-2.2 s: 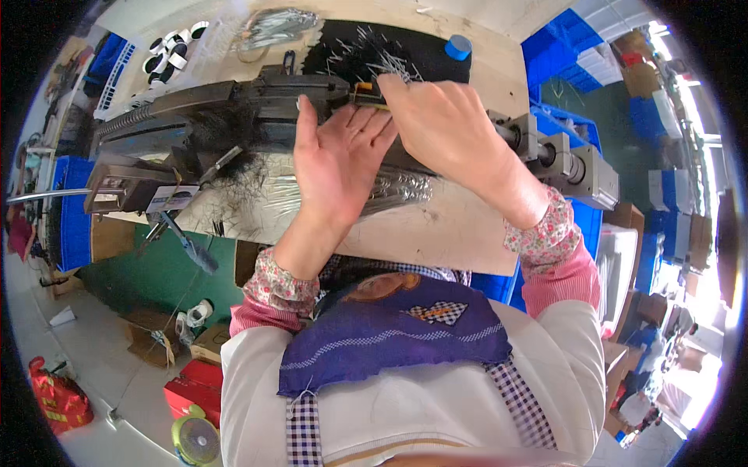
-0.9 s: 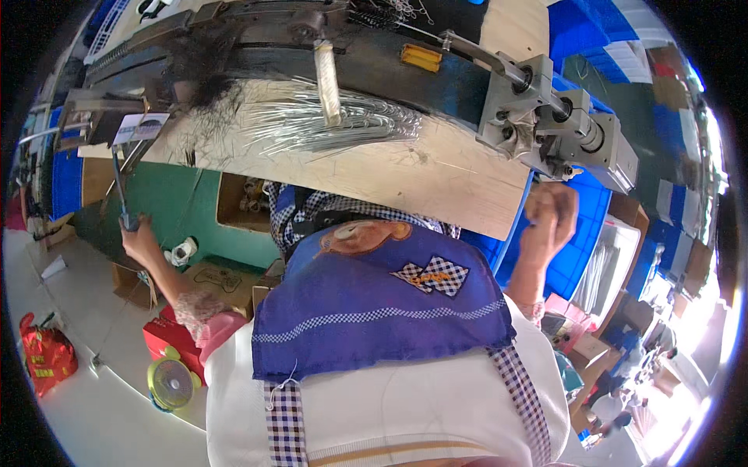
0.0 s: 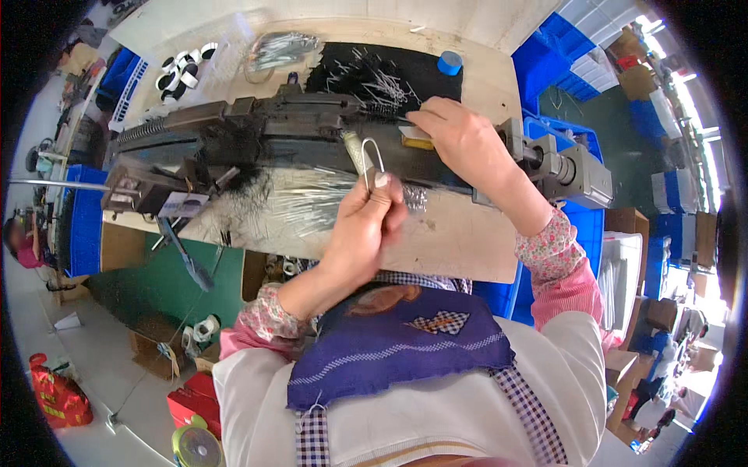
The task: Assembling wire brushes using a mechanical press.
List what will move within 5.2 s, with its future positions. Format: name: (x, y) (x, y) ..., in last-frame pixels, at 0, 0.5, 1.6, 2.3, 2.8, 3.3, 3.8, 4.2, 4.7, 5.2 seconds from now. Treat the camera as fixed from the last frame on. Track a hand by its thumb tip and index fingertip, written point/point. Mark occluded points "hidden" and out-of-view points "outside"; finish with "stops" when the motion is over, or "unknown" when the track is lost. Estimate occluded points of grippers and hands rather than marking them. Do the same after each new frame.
yellow bristle holder: (417, 141) (417, 141) hidden (420, 138) (488, 188) (380, 113) (385, 111) (377, 112) stops
flat metal comb plate: (414, 132) (369, 85) (372, 103) (455, 139) (515, 175) (392, 103) (395, 77) (386, 91) (381, 99) (405, 149)
clamp with silver handle: (354, 152) (354, 152) (275, 142) (340, 162) stops
wire loop brush stem: (383, 114) (370, 75) hidden hidden hidden hidden hidden hidden hidden hidden
wire loop brush stem: (372, 163) (396, 173) (360, 98) (377, 110) stops
tuft of black bristles: hidden hidden hidden hidden (436, 127) (387, 113) (377, 108) stops
left hand: (386, 181)/(397, 194) (389, 189)/(391, 193) (263, 108)/(318, 106) (218, 174)/(237, 177) (434, 129)/(435, 150) (382, 119)/(396, 134) (349, 96)/(412, 106) (325, 115)/(384, 106) (319, 107)/(381, 101) (308, 110)/(368, 110)
right hand: (430, 125)/(418, 112) (388, 96)/(392, 88) (367, 110)/(367, 104) (423, 128)/(431, 125) (492, 172)/(496, 168) (399, 111)/(384, 98) (407, 86)/(394, 75) (406, 97)/(397, 87) (404, 100)/(396, 93) (427, 127)/(418, 100)

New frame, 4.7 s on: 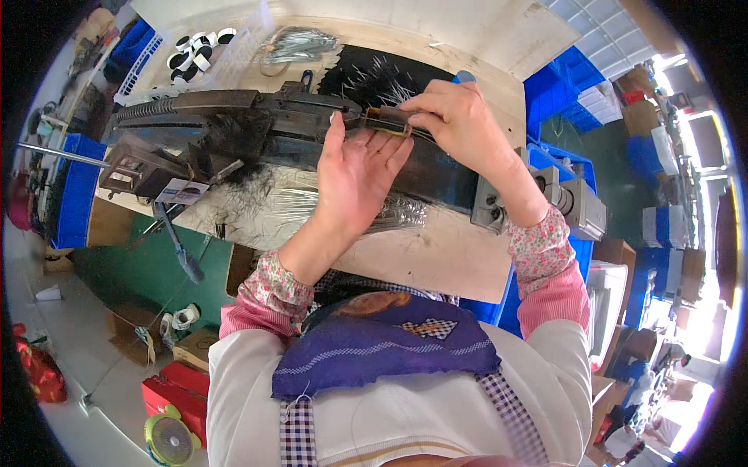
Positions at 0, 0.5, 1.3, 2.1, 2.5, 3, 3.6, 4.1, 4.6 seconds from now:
yellow bristle holder: (387, 120) (387, 124) (400, 188) stops
flat metal comb plate: (395, 114) (410, 166) (424, 220) (542, 258) (463, 145) (417, 163) (418, 128) (377, 111) (379, 128)
clamp with silver handle: (347, 173) (347, 173) (347, 173) (347, 173) (347, 173) (272, 156) (257, 155) (266, 147) (347, 173)
wire loop brush stem: (387, 121) (387, 121) (387, 121) (387, 121) (387, 121) (400, 137) hidden hidden hidden
wire loop brush stem: hidden hidden hidden (500, 255) (389, 219) (212, 173) (409, 127) (371, 108) hidden
tuft of black bristles: (387, 123) (391, 124) (412, 135) (412, 135) (412, 135) (399, 137) hidden hidden hidden
left hand: (333, 114)/(394, 116) (322, 116)/(381, 124) (371, 223)/(396, 197) (412, 273)/(387, 166) (328, 190)/(338, 193) (214, 184)/(243, 170) (385, 135)/(380, 135) (272, 128)/(308, 143) (344, 193)/(332, 172)
right hand: (418, 119)/(411, 111) (436, 149)/(431, 121) (418, 232)/(423, 232) (518, 251)/(521, 246) (465, 151)/(461, 133) (436, 160)/(431, 155) (419, 135)/(418, 126) (370, 121)/(373, 110) (396, 138)/(384, 126)

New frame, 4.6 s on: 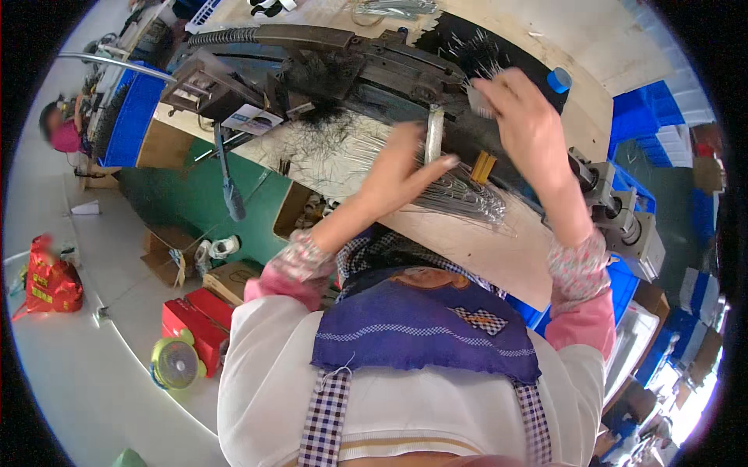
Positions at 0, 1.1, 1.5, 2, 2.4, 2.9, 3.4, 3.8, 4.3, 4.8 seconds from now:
yellow bristle holder: (482, 167) (571, 204) (597, 174) (482, 97) (491, 101) (486, 101) (487, 97) (483, 95) (488, 112) (513, 144)
flat metal comb plate: (479, 99) (602, 163) (630, 185) (516, 92) (508, 76) (500, 97) (502, 95) (504, 86) (527, 142) (543, 197)
tuft of black bristles: hidden hidden (512, 108) (490, 99) (489, 99) (488, 99) (487, 99) (484, 95) (494, 102) (494, 102)
left hand: (426, 155)/(418, 131) (449, 120)/(451, 131) (517, 118)/(518, 131) (490, 107)/(498, 125) (456, 76)/(509, 104) (437, 85)/(498, 100) (441, 75)/(498, 100) (423, 72)/(482, 100) (470, 93)/(490, 102) (371, 184)/(356, 139)
right hand: (494, 113)/(485, 98) (571, 188)/(575, 187) (614, 170)/(610, 163) (507, 105)/(497, 92) (509, 93)/(497, 82) (521, 107)/(513, 94) (523, 109)/(514, 94) (522, 113)/(522, 97) (510, 184)/(523, 162) (543, 253)/(544, 254)

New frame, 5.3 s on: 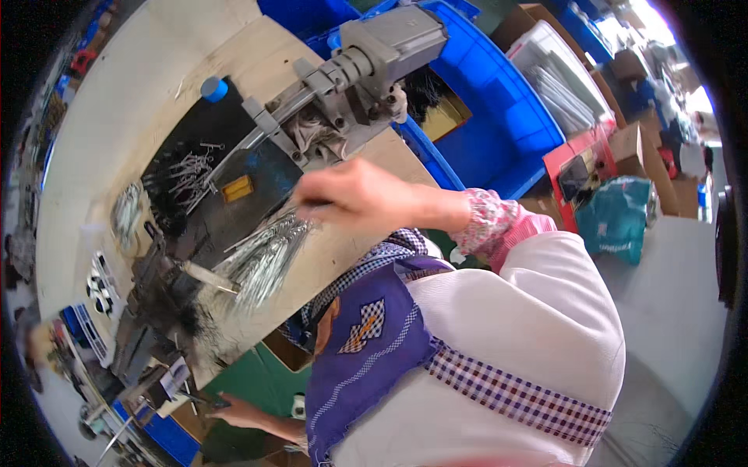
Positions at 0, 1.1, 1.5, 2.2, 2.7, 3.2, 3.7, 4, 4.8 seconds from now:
yellow bristle holder: (237, 188) (237, 188) (237, 188) (237, 188) (237, 188) (234, 189) (232, 191) (262, 192) (182, 199)
flat metal comb plate: (313, 204) (197, 194) (158, 192) (185, 167) (177, 190) (180, 220) hidden hidden hidden
clamp with silver handle: (210, 278) (210, 278) (210, 278) (210, 278) (210, 278) (149, 318) (193, 285) stops
wire loop brush stem: (199, 201) (184, 205) hidden hidden hidden hidden hidden hidden hidden
wire loop brush stem: hidden (152, 375) (260, 283) (183, 230) (152, 251) stops
left hand: (215, 392)/(198, 406) (175, 365)/(177, 355) (304, 262)/(314, 254) (217, 206)/(212, 204) (152, 258)/(144, 249) (129, 308)/(148, 301) (184, 345)/(194, 331) (181, 342)/(189, 334) (185, 214)/(204, 211)
right hand: (307, 217)/(305, 205) (213, 182)/(211, 180) (176, 186)/(178, 172) (199, 191)/(188, 184) (178, 209)/(170, 204) (189, 206)/(181, 208) (256, 190)/(236, 183) (261, 184)/(260, 172) (186, 184)/(178, 187)

